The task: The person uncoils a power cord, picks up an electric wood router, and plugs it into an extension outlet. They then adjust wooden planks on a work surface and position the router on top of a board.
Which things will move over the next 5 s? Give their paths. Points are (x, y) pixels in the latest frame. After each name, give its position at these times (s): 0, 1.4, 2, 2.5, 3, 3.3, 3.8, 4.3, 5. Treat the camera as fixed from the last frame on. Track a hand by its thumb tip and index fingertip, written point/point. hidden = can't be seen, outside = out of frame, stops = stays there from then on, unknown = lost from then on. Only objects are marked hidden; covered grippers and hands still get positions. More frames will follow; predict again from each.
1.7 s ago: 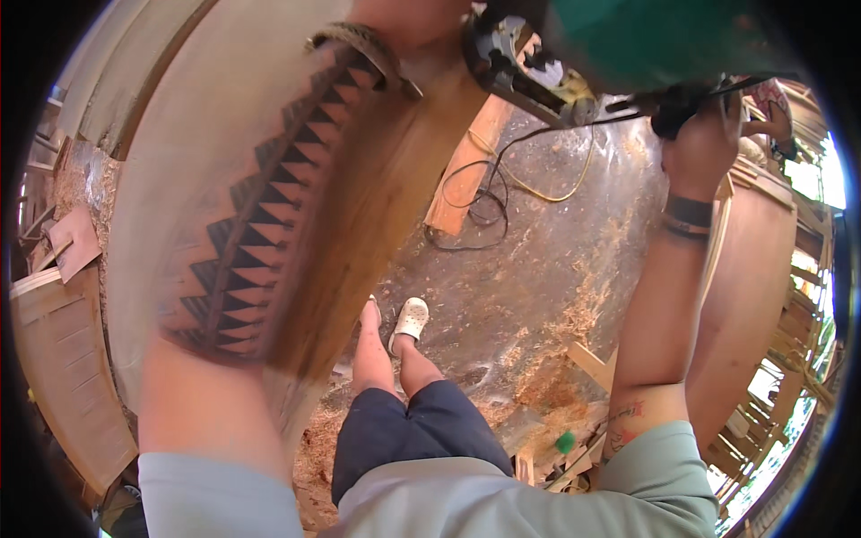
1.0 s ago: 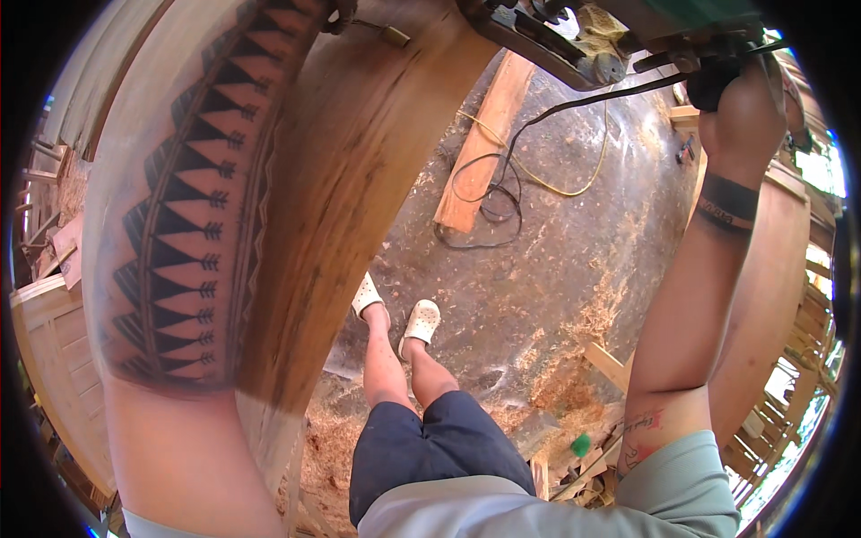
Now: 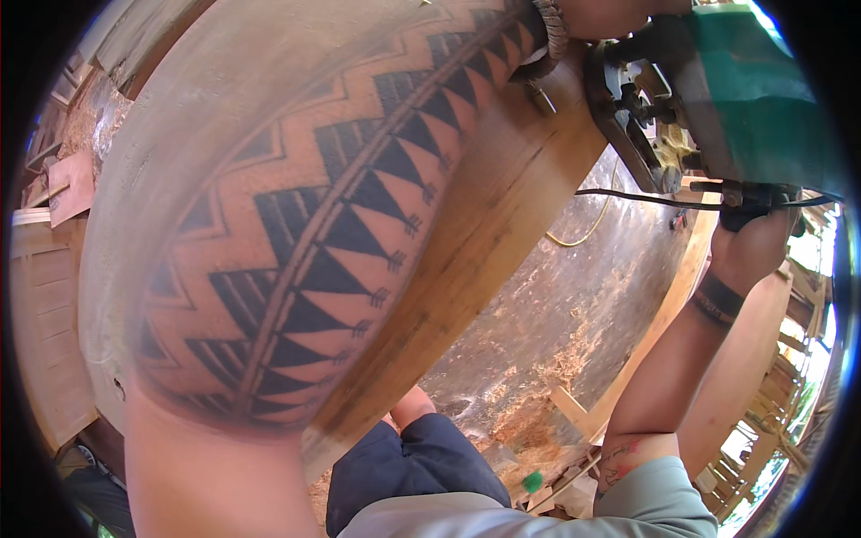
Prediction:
green electric wood router: (727, 108) (657, 55) hidden hidden hidden outside outside outside outside
right hand: (779, 191)/(778, 175) (786, 140)/(787, 116) unknown

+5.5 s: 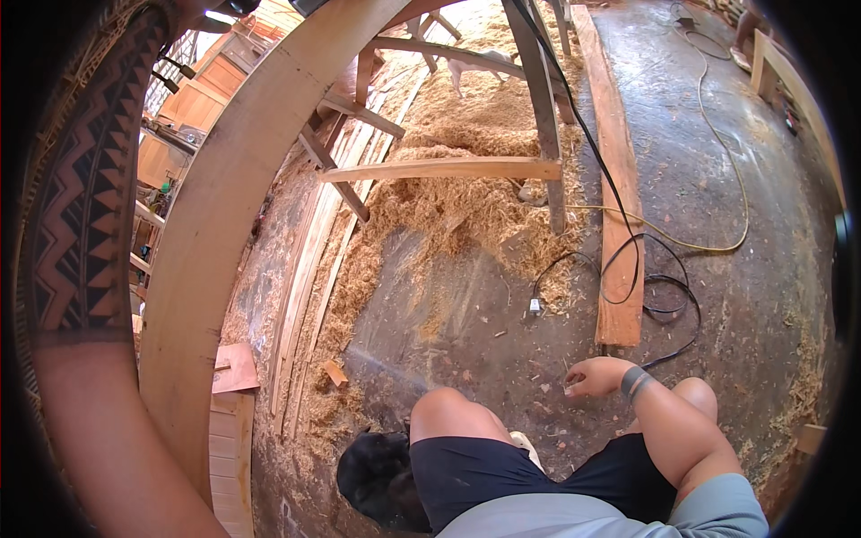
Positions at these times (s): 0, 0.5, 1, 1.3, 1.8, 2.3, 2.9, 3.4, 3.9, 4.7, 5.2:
green electric wood router: (305, 5) (307, 8) (307, 1) outside outside outside outside outside (388, 5) (444, 7) (445, 18)
left hand: outside outside outside outside outside outside (332, 25)/(320, 12) (332, 30)/(323, 21) (350, 52)/(346, 52) (370, 37)/(380, 38) (369, 44)/(378, 50)
right hand: (568, 395)/(570, 381) (567, 396)/(569, 380) (564, 389)/(567, 374) (560, 393)/(562, 378) (565, 373)/(568, 361) (566, 226)/(565, 204) outside outside outside outside (518, 26)/(528, 69)

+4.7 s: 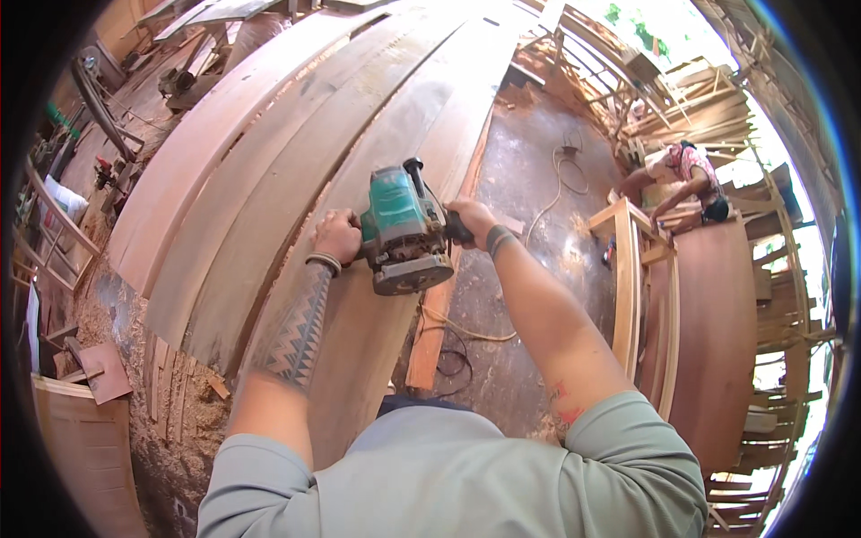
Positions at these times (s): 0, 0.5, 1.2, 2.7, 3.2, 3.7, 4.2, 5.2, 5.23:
black power cord with white plug: (444, 350) (432, 345) (487, 345) (445, 316) (489, 339) (525, 300) (524, 324) (481, 242) (479, 238)
left hand: (351, 232)/(353, 226) (346, 230)/(345, 226) (343, 231)/(343, 227) (501, 376)/(493, 362) (565, 325)/(565, 344) (632, 223)/(644, 241) (503, 289)/(511, 297) (499, 261)/(503, 268) (499, 264)/(503, 271)
right hand: (445, 202)/(448, 217) (434, 284)/(425, 298) (512, 387)/(518, 385) (513, 342)/(507, 352) (520, 385)/(512, 382) (579, 397)/(573, 406) (614, 330)/(604, 341) (562, 224)/(563, 226) (558, 218)/(559, 220)

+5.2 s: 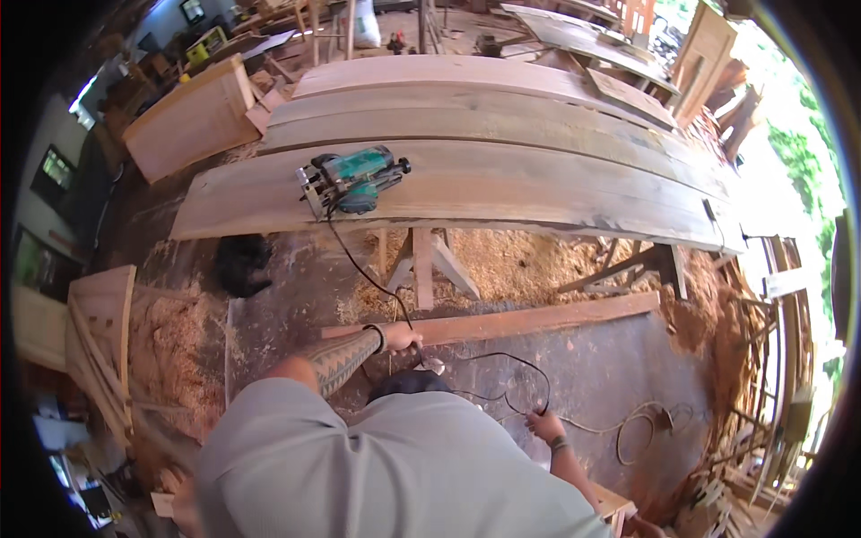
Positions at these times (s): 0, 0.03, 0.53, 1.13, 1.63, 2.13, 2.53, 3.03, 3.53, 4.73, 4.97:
black power cord with white plug: (484, 356) (489, 353) (429, 342) (390, 286) (394, 286) (381, 280) (376, 280) stops
left hand: (423, 336)/(422, 348) (420, 337)/(419, 349) (419, 338)/(429, 346) (409, 283)/(417, 292) (352, 229)/(365, 235) (346, 215)/(355, 229) (350, 212)/(355, 227) (352, 211)/(358, 228) stops
right hand: (523, 418)/(524, 423) (528, 410)/(529, 416) (471, 358)/(474, 353) (436, 195)/(431, 194) (412, 179)/(407, 181) (409, 174)/(413, 194) (412, 177)/(417, 196) (413, 176)/(421, 197) (417, 172)/(418, 194) (420, 173)/(416, 191) (412, 174)/(414, 188)

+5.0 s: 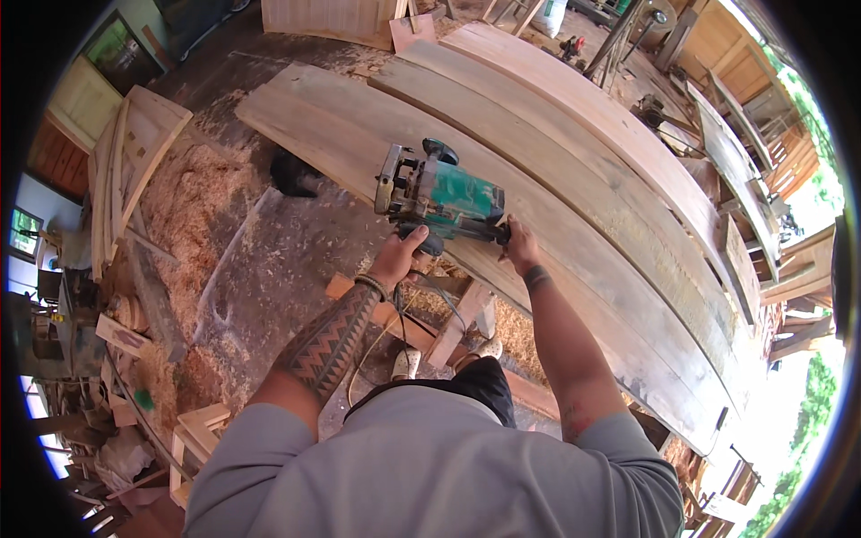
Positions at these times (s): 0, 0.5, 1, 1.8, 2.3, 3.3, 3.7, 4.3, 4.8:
black power cord with white plug: (401, 309) (404, 310) (444, 298) (444, 363) (473, 417) (597, 466) (618, 463) (606, 497) (636, 492)
left hand: (424, 225)/(428, 244) (421, 227)/(422, 243) (414, 222)/(422, 240) (446, 354)/(445, 374) (311, 313)/(304, 307) (683, 453)/(664, 474) (579, 451)/(577, 439) (606, 507)/(599, 501) (609, 494)/(602, 492)
right hand: (508, 216)/(500, 229) (507, 218)/(499, 238) (479, 347)/(477, 353) (427, 404)/(432, 391) (517, 451)/(509, 456) (518, 508)/(510, 508) (586, 507)/(570, 512) (596, 504)/(591, 502) (667, 484)/(666, 486)

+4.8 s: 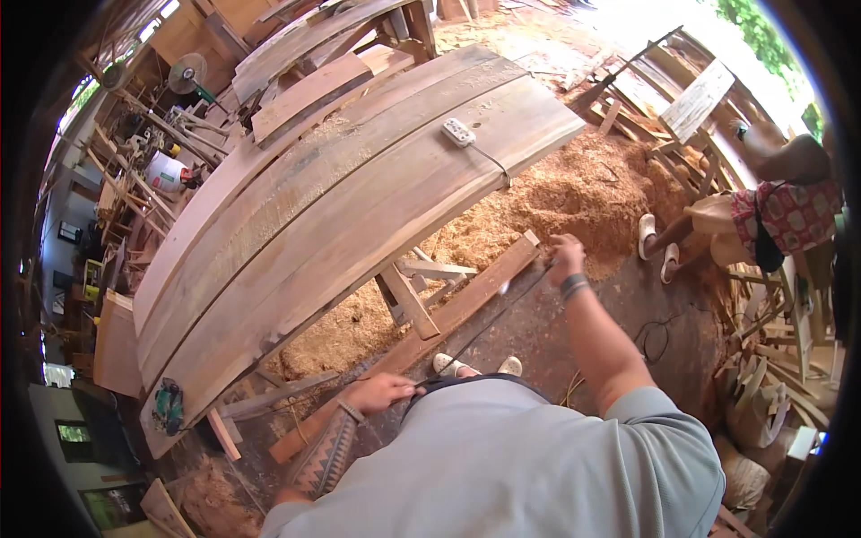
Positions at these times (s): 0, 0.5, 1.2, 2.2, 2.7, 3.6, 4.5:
black power cord with white plug: (491, 323) (551, 256) (479, 251) (497, 258) (497, 222) (485, 225) (485, 259)
white extension outlet strip: (459, 132) (459, 132) (459, 132) (459, 132) (454, 136) (450, 136) (542, 196)
left hand: (414, 391)/(422, 391) (390, 437)/(394, 437) (453, 393)/(452, 397) (465, 397)/(464, 399) (473, 242)/(470, 248) (436, 230)/(429, 226) (459, 333)/(453, 335)
right hand: (553, 236)/(559, 236) (617, 130)/(614, 131) (472, 136)/(473, 133) (468, 140)/(464, 137) (468, 146)/(467, 141) (460, 148)/(457, 150) (543, 203)/(542, 201)

